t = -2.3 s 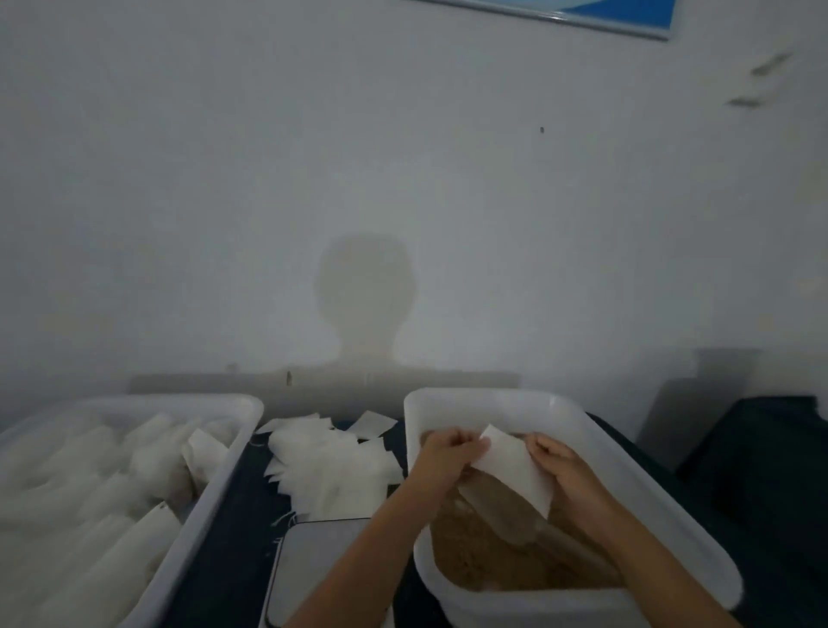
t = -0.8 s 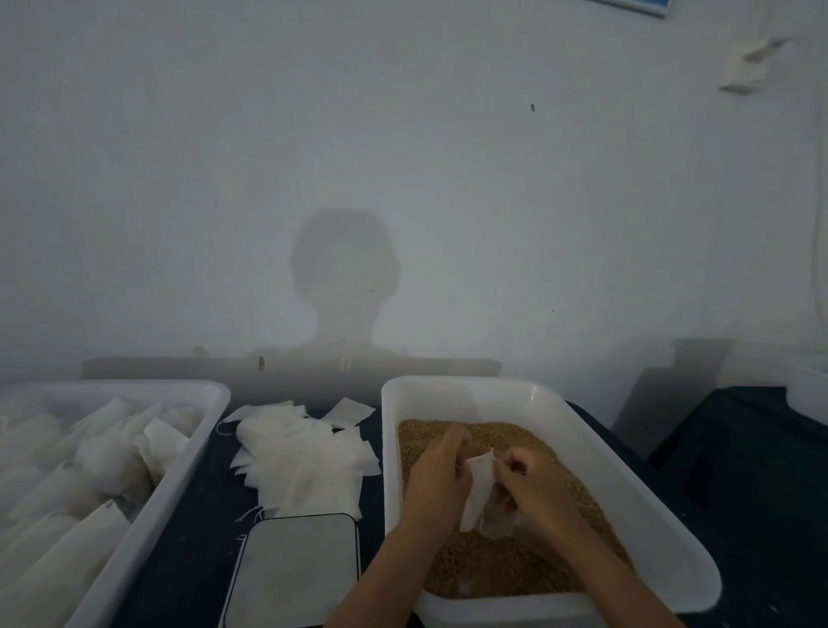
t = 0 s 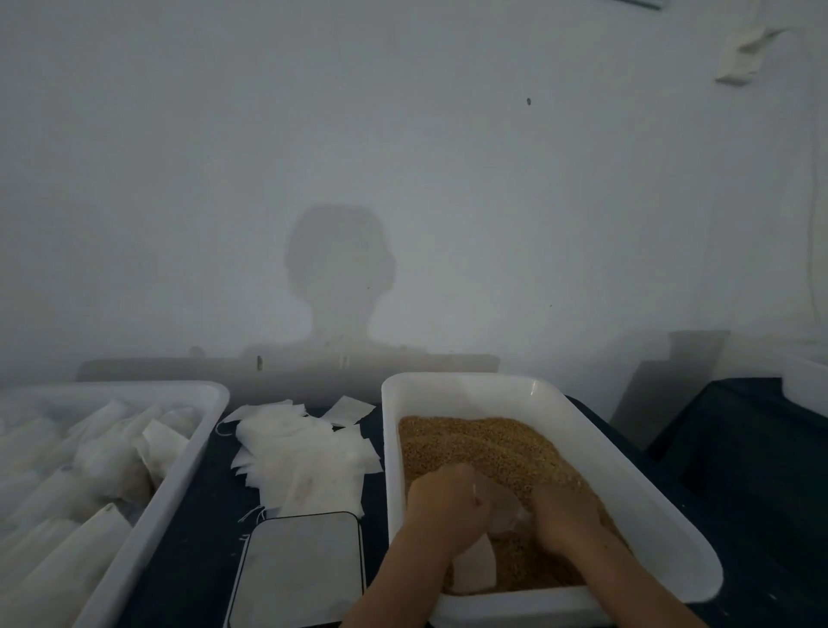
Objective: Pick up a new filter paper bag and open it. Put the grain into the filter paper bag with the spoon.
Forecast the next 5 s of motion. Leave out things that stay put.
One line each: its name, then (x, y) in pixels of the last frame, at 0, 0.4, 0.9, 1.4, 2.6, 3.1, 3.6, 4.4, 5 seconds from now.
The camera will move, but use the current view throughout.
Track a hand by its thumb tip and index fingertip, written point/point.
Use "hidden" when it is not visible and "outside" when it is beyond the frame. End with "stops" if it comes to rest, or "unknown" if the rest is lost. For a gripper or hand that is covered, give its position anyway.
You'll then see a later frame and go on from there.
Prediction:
clear plastic scoop: (512, 515) (551, 480) (482, 470) (526, 440) (568, 465) (567, 459) (557, 449) (516, 501) (477, 508)
white filter paper bag: (474, 557) (466, 556) (466, 551) (470, 496) (484, 505) (485, 507) (489, 499) (473, 469) (423, 441)
left hand: (480, 481)/(473, 479) (455, 479)/(459, 478) (452, 482)/(455, 466) (459, 468)/(464, 462) (478, 479)/(485, 483) (483, 482)/(484, 482) (479, 486)/(481, 480) (455, 441)/(464, 443) (392, 425)/(390, 402)
right hand: (526, 510)/(531, 529) (565, 465)/(576, 465) (483, 466)/(492, 470) (557, 449)/(566, 443) (609, 458)/(610, 450) (608, 452)/(606, 442) (598, 445)/(593, 429) (518, 496)/(521, 494) (436, 414)/(448, 443)

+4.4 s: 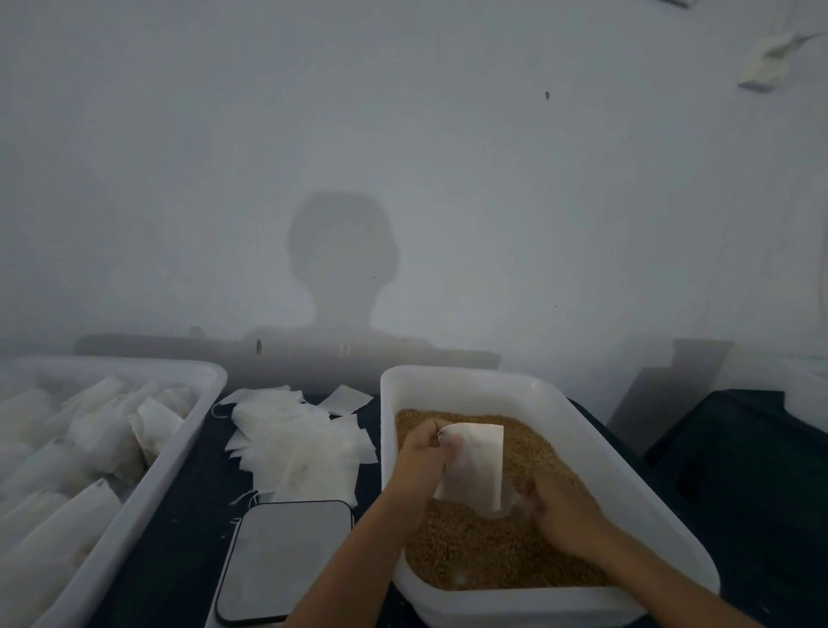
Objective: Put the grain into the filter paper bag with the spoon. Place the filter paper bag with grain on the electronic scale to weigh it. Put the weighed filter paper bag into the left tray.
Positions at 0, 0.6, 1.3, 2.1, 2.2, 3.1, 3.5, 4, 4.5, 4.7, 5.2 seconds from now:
clear plastic scoop: (512, 500) (474, 505) stops
white filter paper bag: (471, 465) (424, 433) (285, 514) (299, 522) (299, 522) (299, 521) (278, 488) (121, 412) (86, 473) (83, 473) hidden
left hand: (455, 436)/(463, 439) (393, 415)/(391, 392) (278, 496)/(257, 516) (232, 492)/(226, 483) (224, 495)/(221, 487) (269, 496)/(263, 471) (298, 481)/(265, 425) (112, 404)/(95, 406) (79, 482)/(67, 451) (76, 473)/(67, 448) (112, 407)/(114, 387)
right hand: (515, 495)/(518, 494) (439, 407)/(450, 437) (306, 479)/(306, 500) (347, 495)/(343, 477) (348, 494)/(344, 476) (328, 500)/(324, 477) (285, 464)/(282, 439) (165, 391)/(147, 373) (101, 490)/(116, 482) (97, 501)/(105, 488) (297, 428)/(317, 409)

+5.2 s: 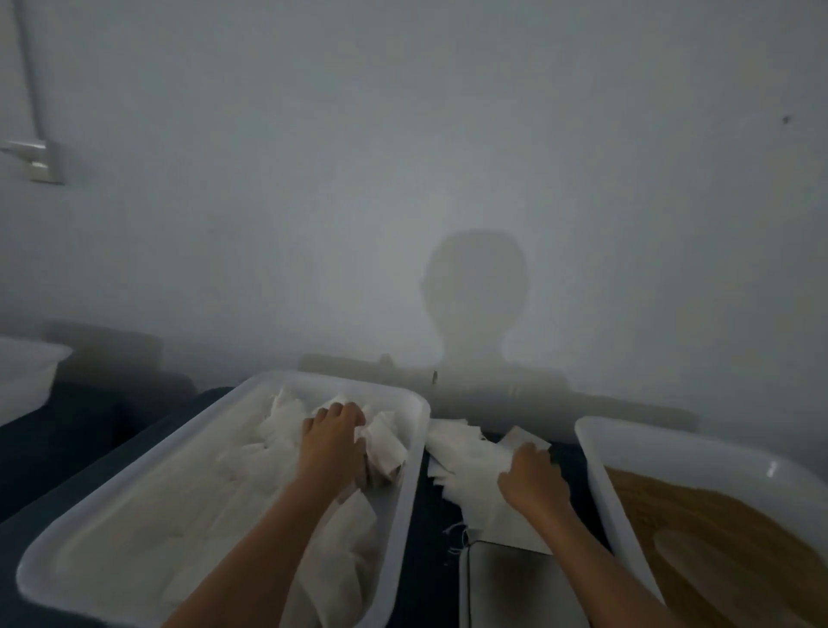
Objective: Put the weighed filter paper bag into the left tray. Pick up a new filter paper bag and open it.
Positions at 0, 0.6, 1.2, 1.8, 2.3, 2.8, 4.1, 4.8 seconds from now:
white filter paper bag: hidden (506, 512) (520, 451) (695, 502) (774, 561) (774, 572) (776, 586) (782, 591)
left hand: (362, 426)/(361, 408) (383, 465)/(384, 470) (388, 443)/(399, 445) (703, 463)/(690, 485) (767, 530)/(786, 559) (778, 547)/(790, 568) (820, 609)/(796, 591) (797, 585)/(776, 561)
right hand: (505, 471)/(519, 454) (511, 520)/(522, 510) (530, 461)/(532, 464) (690, 493)/(694, 502) (774, 533)/(774, 568) (754, 543)/(732, 554) (773, 574)/(789, 601) (769, 561)/(781, 602)

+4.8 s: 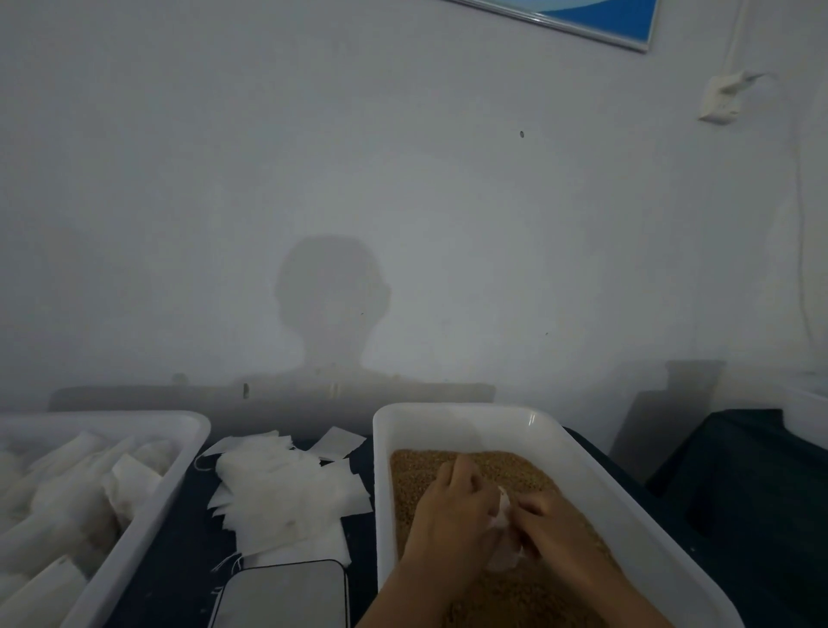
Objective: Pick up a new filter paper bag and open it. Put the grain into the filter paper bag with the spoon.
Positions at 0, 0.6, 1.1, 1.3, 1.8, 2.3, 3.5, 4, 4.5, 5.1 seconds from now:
clear plastic scoop: (506, 552) (506, 552) (506, 552) (506, 552) (506, 552) (509, 546) (550, 497) (563, 503) (552, 474) (565, 534)
white filter paper bag: (503, 528) (514, 549) (491, 572) (489, 574) (503, 538) (447, 506) (470, 514) (479, 540) (482, 538) (457, 509)
left hand: (506, 520)/(497, 504) (519, 521)/(517, 519) (525, 540)/(500, 519) (503, 512)/(492, 507) (519, 538)/(507, 518) (428, 460)/(428, 457) (462, 513)/(473, 502) (481, 523)/(484, 518) (477, 517)/(480, 520) (428, 466)/(433, 474)
right hand: (501, 504)/(506, 537) (506, 524)/(506, 552) (502, 524)/(508, 551) (501, 521)/(503, 550) (506, 508)/(504, 534) (522, 547)/(532, 559) (577, 510)/(596, 519) (607, 497)/(615, 496) (582, 445)/(571, 445) (592, 515)/(597, 527)

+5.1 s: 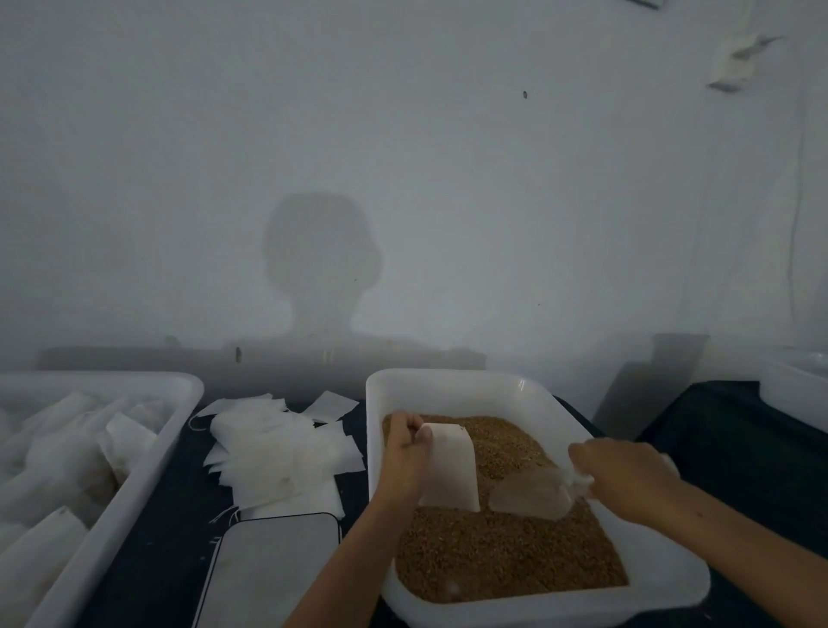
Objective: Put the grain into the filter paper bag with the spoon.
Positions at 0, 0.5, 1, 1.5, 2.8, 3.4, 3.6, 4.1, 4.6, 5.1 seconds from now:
clear plastic scoop: (550, 491) (500, 508) (542, 433) (531, 428) (543, 458) (534, 458) (532, 486) (502, 505) stops
white filter paper bag: (448, 467) (420, 439) (454, 490) (459, 506) (448, 488) (446, 474) (443, 461) (445, 455) (271, 486) (283, 541)
left hand: (421, 428)/(426, 435) (404, 417)/(418, 428) (450, 464)/(466, 468) (461, 473)/(467, 477) (445, 467)/(452, 472) (428, 459)/(445, 462) (414, 444)/(429, 441) (420, 402)/(426, 412) (280, 480)/(266, 503) (284, 522)/(250, 544)
right hand: (576, 474)/(580, 485) (526, 516)/(525, 509) (586, 436)/(587, 432) (571, 410)/(556, 409) (583, 467)/(582, 463) (572, 468)/(577, 469) (556, 497)/(573, 511) (468, 452)/(453, 448) (281, 462)/(283, 468) (296, 524)/(311, 540)

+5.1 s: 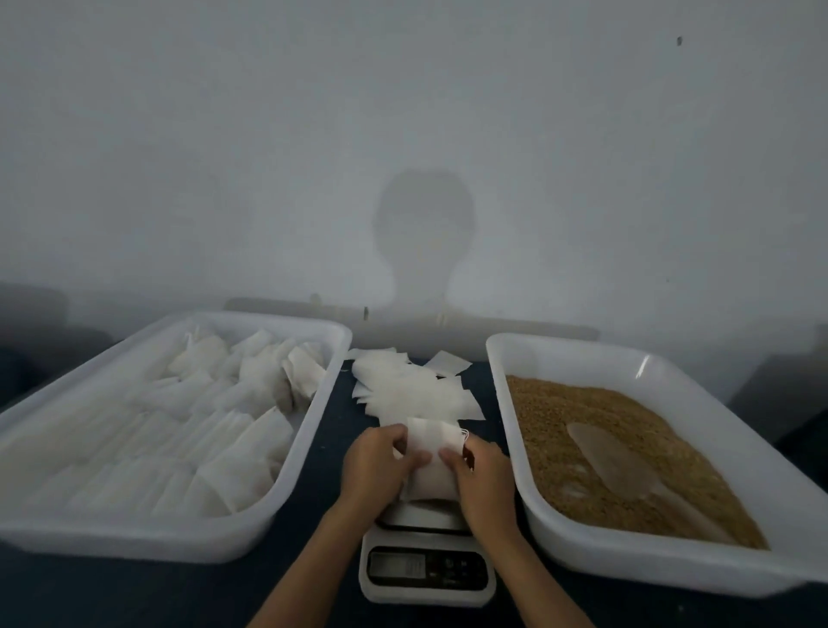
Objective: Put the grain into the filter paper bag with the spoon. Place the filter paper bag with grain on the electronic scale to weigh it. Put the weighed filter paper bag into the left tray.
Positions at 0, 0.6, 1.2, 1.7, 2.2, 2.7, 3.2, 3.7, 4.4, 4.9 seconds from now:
white filter paper bag: (432, 460) (434, 468) (434, 468) (434, 464) (402, 401) (275, 358) (261, 400) hidden hidden hidden
white filter paper bag: hidden hidden hidden hidden hidden hidden hidden hidden (409, 423) (411, 383)
left hand: (430, 446)/(406, 457) (352, 421)/(357, 416) (351, 429)/(351, 422) (416, 441)/(403, 437) (393, 388)/(379, 392) (275, 355)/(262, 347) (250, 404)/(243, 391) (278, 340)/(275, 335) (364, 365)/(365, 367) (373, 361)/(372, 359)
right hand: (441, 449)/(453, 464) (506, 420)/(503, 407) (499, 444)/(489, 426) (450, 445)/(452, 441) (415, 385)/(414, 379) (306, 333)/(302, 326) (283, 428)/(289, 412) (390, 351)/(374, 351) (369, 434)/(399, 401) (433, 353)/(435, 374)

